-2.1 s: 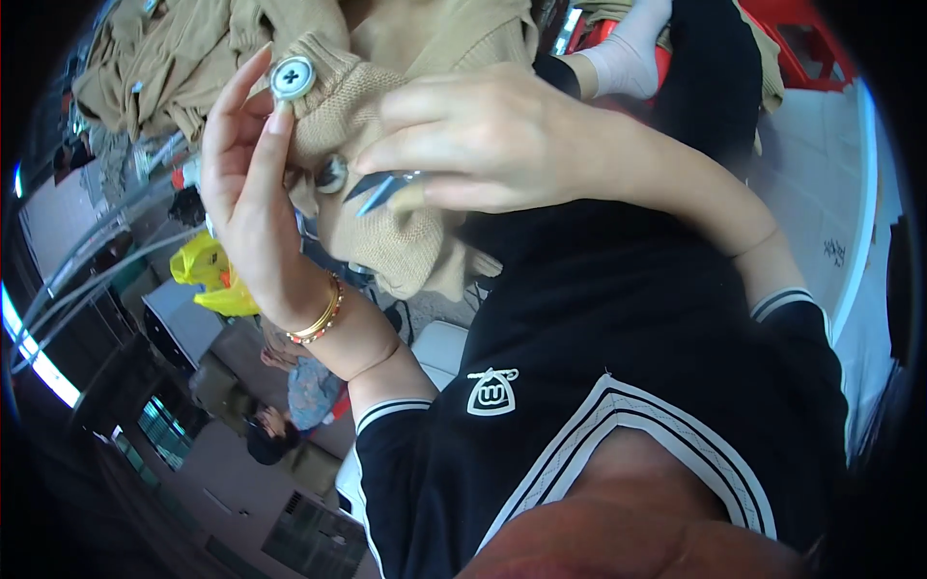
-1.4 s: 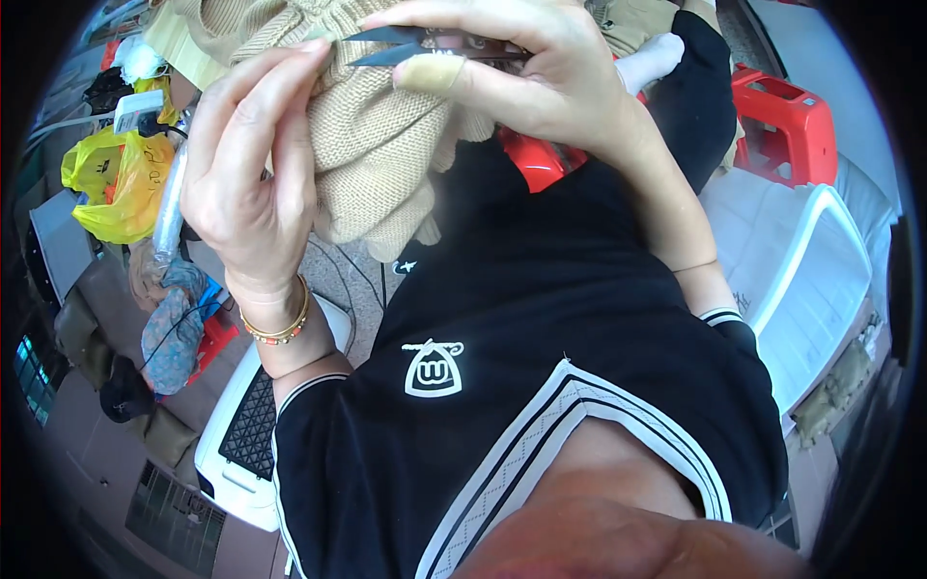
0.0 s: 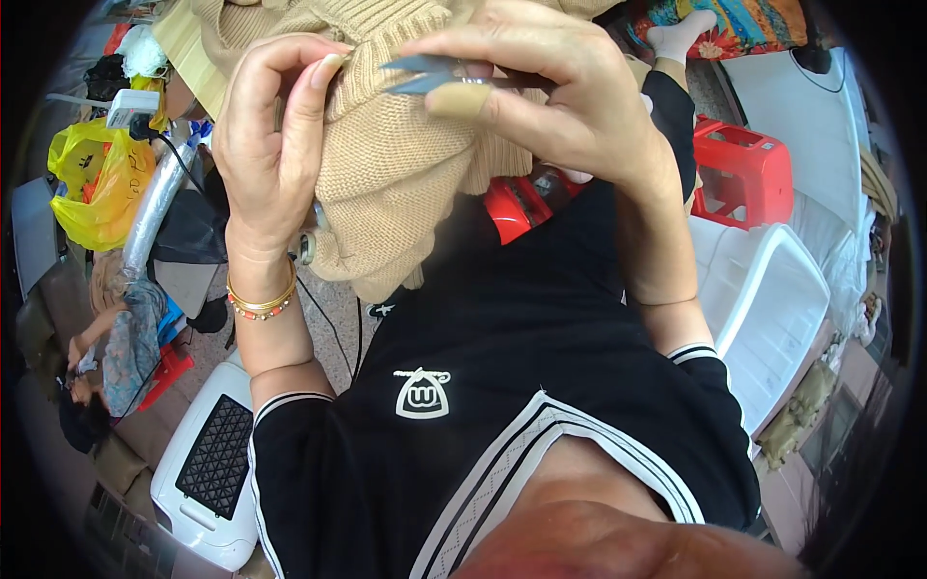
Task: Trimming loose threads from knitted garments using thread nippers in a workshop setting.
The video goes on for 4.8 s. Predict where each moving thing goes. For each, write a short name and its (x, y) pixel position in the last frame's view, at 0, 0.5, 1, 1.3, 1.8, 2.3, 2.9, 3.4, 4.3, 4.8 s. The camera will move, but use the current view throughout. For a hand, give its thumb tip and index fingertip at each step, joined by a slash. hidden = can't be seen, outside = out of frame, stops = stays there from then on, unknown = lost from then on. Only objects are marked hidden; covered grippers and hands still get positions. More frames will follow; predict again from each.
metal thread nippers: (456, 74) (407, 21) (405, 15) (401, 28) (385, 36) (367, 52) (358, 67) (472, 14) hidden hidden
tan knitted cardigan: (391, 159) (402, 147) (408, 147) (407, 156) (415, 157) (423, 163) (417, 173) (420, 139) (460, 103) (403, 144)
left hand: (327, 64)/(328, 49) (323, 52)/(318, 36) (313, 52)/(313, 31) (317, 49)/(320, 29) (327, 49)/(334, 27) (317, 55)/(326, 31) (312, 58)/(319, 34) (362, 122)/(340, 85) (411, 235)/(416, 203) (337, 270)/(334, 235)
right hand: (430, 97)/(404, 46) (402, 56)/outside (394, 40)/(376, 2) (404, 48)/(384, 8) (408, 42)/(396, 10) (400, 42)/(395, 16) (416, 49)/(407, 31) (435, 46)/outside (576, 52)/(561, 30) (576, 42)/(527, 19)

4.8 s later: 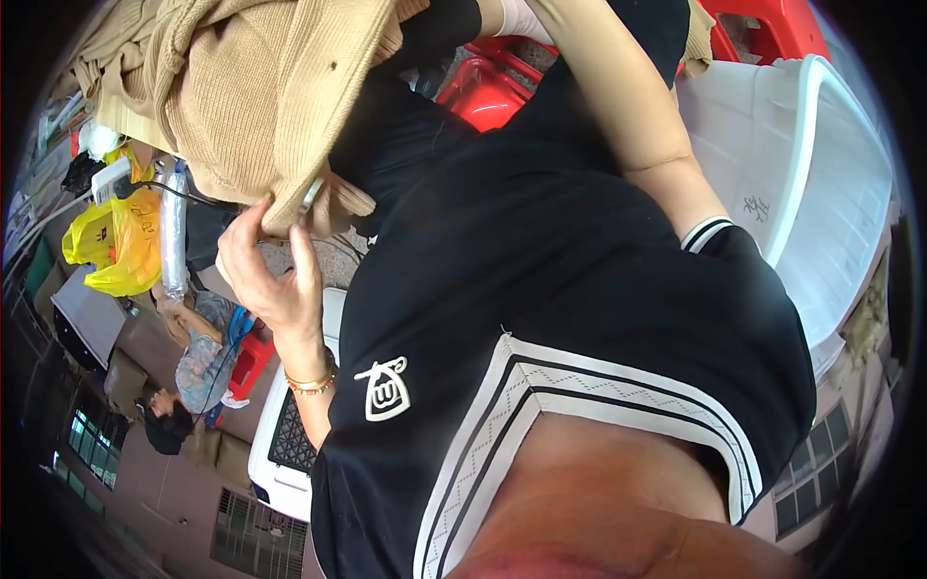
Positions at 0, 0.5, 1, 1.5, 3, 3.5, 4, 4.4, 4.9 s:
metal thread nippers: hidden hidden hidden hidden outside outside outside (367, 46) (246, 180)
tan knitted cardigan: (268, 94) (265, 95) (278, 57) (276, 49) (260, 43) (256, 56) (277, 95) (289, 126) (247, 169)
left hand: (291, 221)/(261, 196) (170, 194)/(157, 173) (249, 213)/(220, 215) (202, 230)/(192, 247) unknown

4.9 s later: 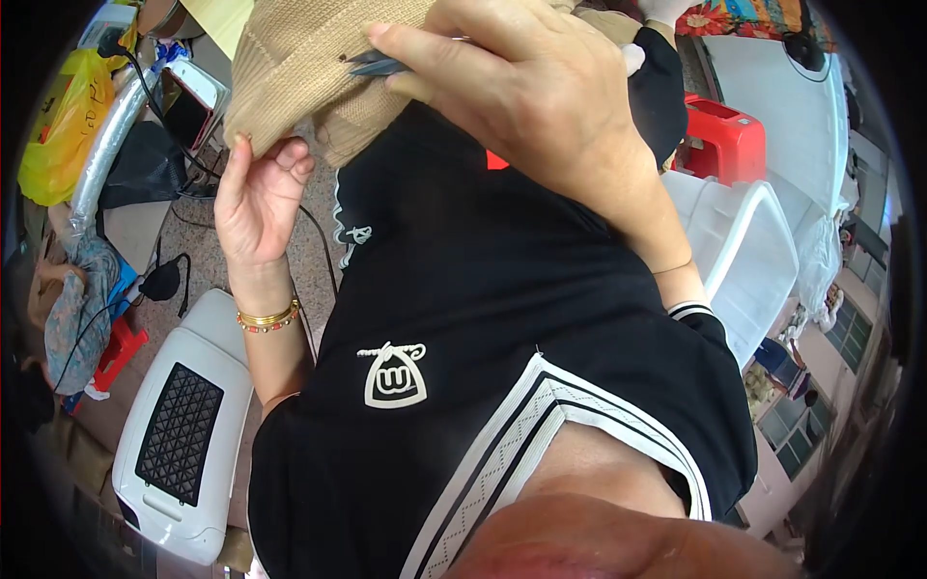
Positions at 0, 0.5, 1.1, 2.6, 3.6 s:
metal thread nippers: (382, 65) (377, 61) (366, 66) (308, 133) hidden
tan knitted cardigan: (319, 69) (312, 70) (308, 76) (275, 97) outside
left hand: (227, 144)/(256, 111) (230, 150)/(258, 113) (231, 150)/(262, 113) (247, 178)/(265, 137) (456, 36)/outside
right hand: (429, 85)/(392, 21) (435, 61)/(392, 12) (419, 76)/(377, 24) (364, 107)/(321, 78) outside

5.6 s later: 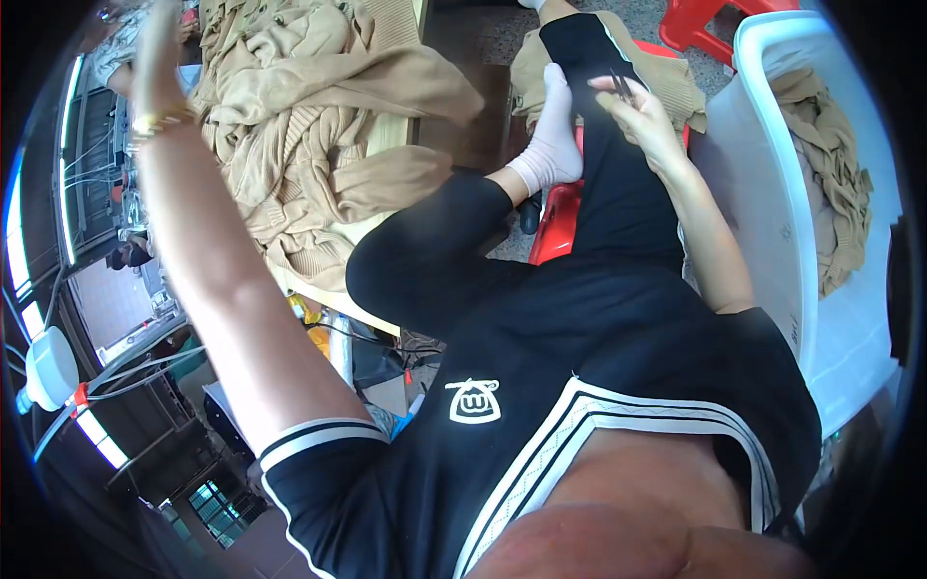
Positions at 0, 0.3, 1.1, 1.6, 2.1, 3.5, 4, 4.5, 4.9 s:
metal thread nippers: (623, 91) (621, 96) (575, 103) (564, 123) (448, 69) hidden hidden hidden hidden
tan knitted cardigan: (326, 109) (325, 122) (327, 210) (367, 176) (315, 186) (229, 310) (334, 258) (387, 235) (412, 225)
left hand: (231, 20)/(226, 18) (285, 107)/(268, 111) (262, 295)/(260, 279) (368, 161)/(323, 121) (373, 232)/(356, 228) (267, 146)/(228, 132) unknown
right hand: (601, 97)/(590, 83) (599, 105)/(590, 93) (551, 109)/(539, 111) (544, 134)/(532, 138) (407, 107)/(391, 93) unknown

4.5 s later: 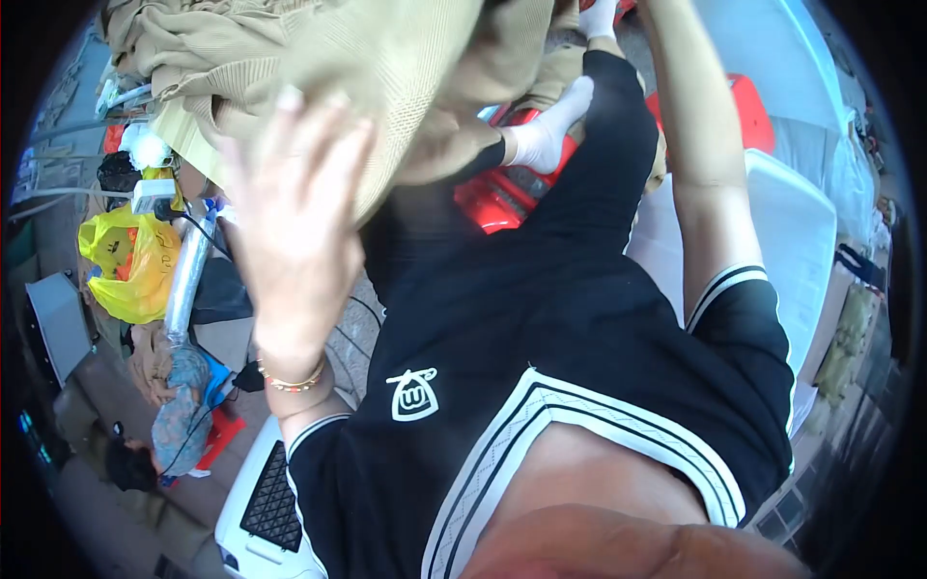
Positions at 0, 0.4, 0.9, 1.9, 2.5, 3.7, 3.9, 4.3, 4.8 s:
metal thread nippers: hidden hidden (470, 31) (465, 185) (459, 104) (403, 99) (394, 105) (382, 102) (367, 107)
tan knitted cardigan: (403, 101) (386, 122) (390, 107) (386, 145) (386, 150) (386, 153) (378, 167) stops
left hand: (330, 184)/(356, 112) (312, 106)/(308, 83) (357, 18)/(350, 1) (332, 124)/(342, 101) (336, 105)/(340, 82) (331, 129)/(326, 103) (308, 146)/(313, 118) (333, 144)/(327, 127) (316, 138)/(307, 133)

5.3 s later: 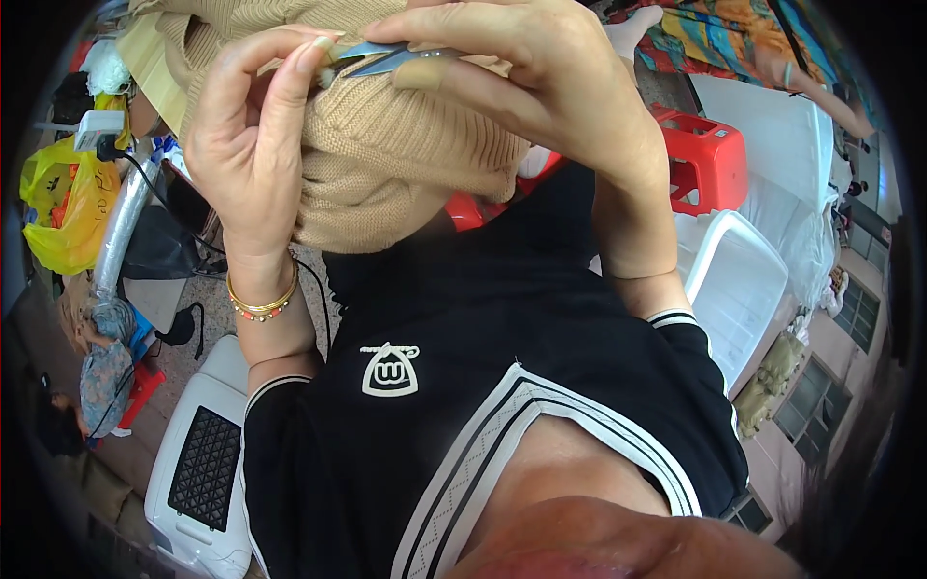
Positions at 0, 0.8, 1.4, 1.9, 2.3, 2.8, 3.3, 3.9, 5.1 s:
metal thread nippers: (394, 58) (374, 70) (371, 75) (351, 80) (345, 74) (343, 73) (345, 83) (410, 74) hidden
tan knitted cardigan: (388, 145) (387, 150) (366, 160) (382, 156) (385, 154) (386, 159) (391, 163) (364, 168) (438, 155)
left hand: (305, 54)/(308, 36) (312, 66)/(317, 46) (253, 83)/(266, 64) (268, 47)/(279, 34) (262, 26)/(276, 12) (247, 20)/(258, 15) (248, 30)/(261, 24) (189, 91)/(216, 70) (211, 164)/(237, 133)
right hand: (416, 62)/(368, 17) (418, 56)/(365, 37) (399, 75)/(380, 53) (410, 56)/(382, 41) (399, 62)/(366, 40) (377, 69)/(343, 40) (364, 92)/(325, 62) (386, 112)/(374, 57) (659, 64)/(641, 63)

